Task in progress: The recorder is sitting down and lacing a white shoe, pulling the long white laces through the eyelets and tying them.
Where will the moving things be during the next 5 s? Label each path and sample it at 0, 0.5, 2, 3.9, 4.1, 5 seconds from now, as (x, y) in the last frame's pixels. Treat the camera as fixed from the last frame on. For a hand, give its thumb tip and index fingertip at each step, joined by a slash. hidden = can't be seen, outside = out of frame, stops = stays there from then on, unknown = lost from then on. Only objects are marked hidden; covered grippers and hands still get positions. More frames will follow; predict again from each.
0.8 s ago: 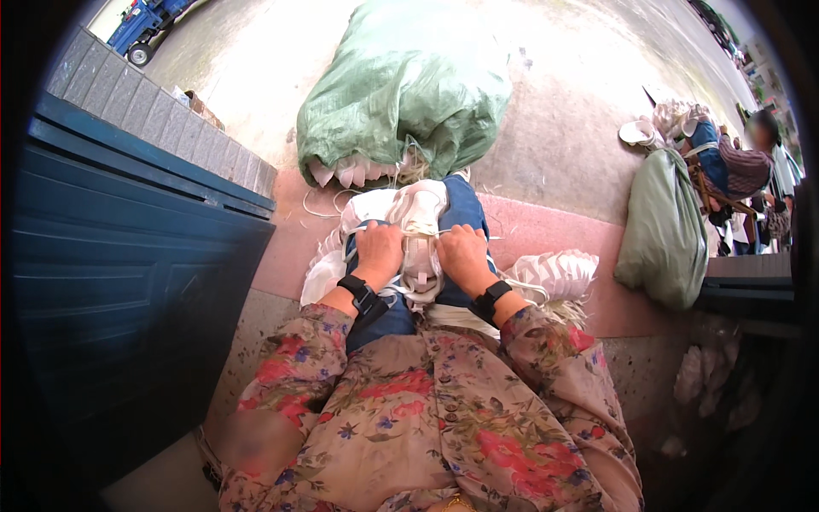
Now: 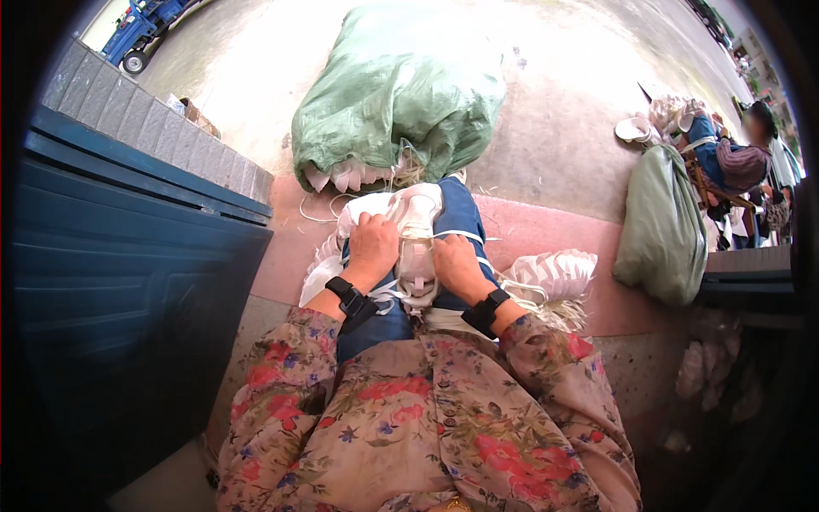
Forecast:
white shoelace: (417, 237) (416, 235) (432, 266) (405, 239) (423, 243) (411, 243)
left hand: (394, 233)/(391, 231) (393, 241)/(393, 240) (420, 240)/(425, 232) (372, 229)/(378, 224) (391, 232)/(395, 227) (211, 151)/(215, 162)
right hand: (437, 251)/(439, 251) (432, 253)/(429, 247) (438, 284)/(439, 279) (454, 237)/(447, 242) (684, 184)/(679, 186) (498, 236)/(492, 242)

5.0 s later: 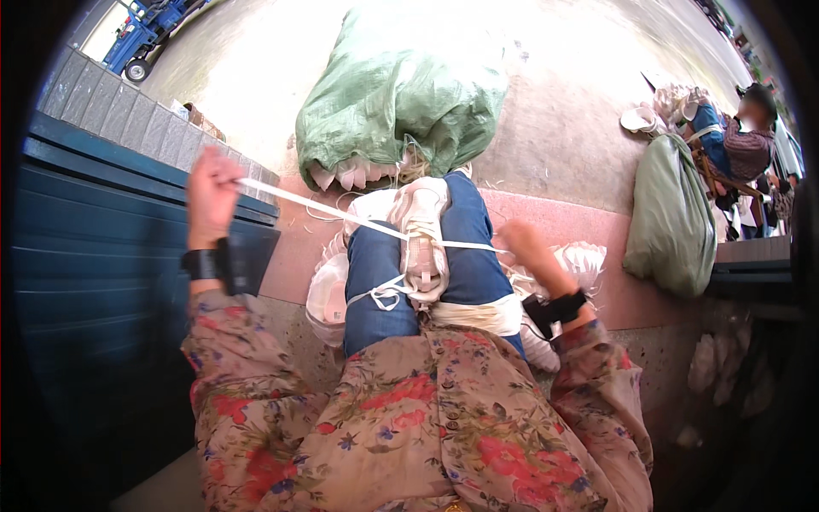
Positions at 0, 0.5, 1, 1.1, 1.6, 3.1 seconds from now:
left hand: (210, 154)/(215, 165) (396, 238)/(398, 238) (413, 247)/(411, 247) (413, 245)/(410, 245) (417, 244)/(415, 246) (209, 127)/(222, 120)
right hand: (501, 227)/(495, 233) (428, 265)/(433, 262) (443, 257)/(445, 252) (442, 257)/(443, 250) (438, 252)/(439, 244) (433, 241)/(435, 244)

